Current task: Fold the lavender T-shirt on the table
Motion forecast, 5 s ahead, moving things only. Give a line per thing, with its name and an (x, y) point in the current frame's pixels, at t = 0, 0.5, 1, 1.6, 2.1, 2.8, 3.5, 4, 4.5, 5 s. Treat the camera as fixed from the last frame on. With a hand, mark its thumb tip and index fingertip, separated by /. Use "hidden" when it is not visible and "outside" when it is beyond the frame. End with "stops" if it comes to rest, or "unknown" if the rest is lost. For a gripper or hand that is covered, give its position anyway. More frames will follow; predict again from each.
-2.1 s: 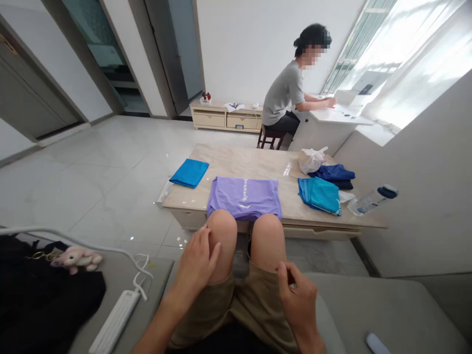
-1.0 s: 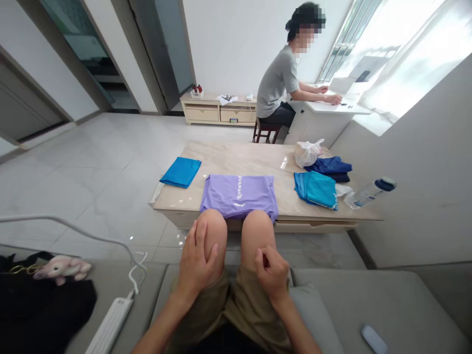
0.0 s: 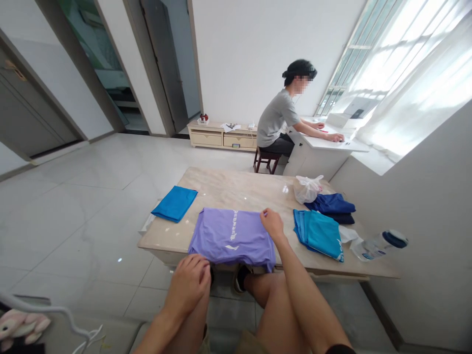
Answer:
lavender T-shirt: (233, 236) (233, 236) (233, 235) (221, 234) (211, 238) (218, 238) (229, 187) (228, 207) (226, 215) (229, 211)
left hand: (207, 264)/(212, 265) (214, 255)/(216, 263) (230, 253)/(229, 257) (243, 216)/(240, 212) (226, 222)/(229, 221) (213, 237)/(211, 235) (208, 168)/(213, 164) (209, 220)/(216, 220) (202, 231)/(201, 230) (213, 222)/(215, 221)
right hand: (264, 214)/(263, 215) (262, 234)/(272, 230) (259, 232)/(260, 231) (238, 205)/(235, 208) (235, 222)/(229, 219) (248, 219)/(242, 218) (262, 171)/(258, 164) (253, 224)/(247, 226) (247, 222)/(247, 225) (251, 207)/(249, 205)

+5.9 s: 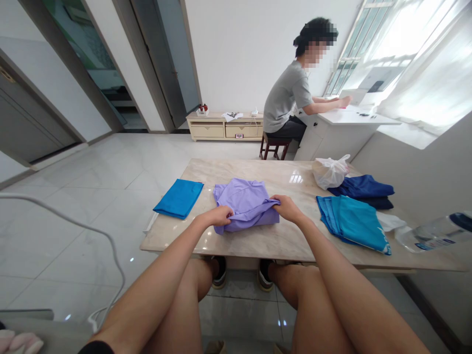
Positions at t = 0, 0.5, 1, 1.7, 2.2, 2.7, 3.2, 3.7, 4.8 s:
lavender T-shirt: (246, 206) (245, 207) (247, 205) (246, 204) (243, 238) (241, 232) (239, 233) (243, 213) (245, 213)
left hand: (227, 223)/(228, 225) (224, 227)/(223, 227) (227, 214)/(228, 215) (223, 214)/(224, 215) (216, 250)/(216, 247) (213, 212)/(214, 205) (222, 232)/(220, 228) (250, 223)/(245, 204) (229, 198)/(245, 190)
right hand: (274, 205)/(266, 204) (275, 205)/(268, 206) (275, 210)/(273, 212) (279, 205)/(274, 207) (280, 249)/(275, 243) (268, 212)/(271, 205) (253, 230)/(260, 225) (257, 193)/(257, 193) (253, 212)/(253, 193)

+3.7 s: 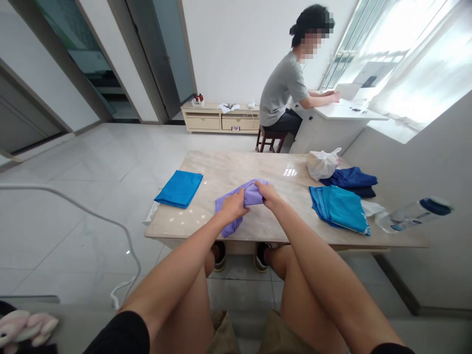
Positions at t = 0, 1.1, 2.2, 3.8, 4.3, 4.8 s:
lavender T-shirt: (242, 202) (245, 200) (252, 196) (243, 190) (243, 189) (246, 194)
left hand: (248, 210)/(244, 193) (229, 187)/(244, 179) (229, 183)/(234, 185) (227, 180)/(228, 179) (235, 176)/(236, 178) (250, 190)/(245, 177)
right hand: (254, 183)/(255, 183) (251, 199)/(251, 183) (263, 178)/(264, 182) (260, 184)/(261, 185) (251, 177)/(253, 178) (247, 175)/(248, 175)

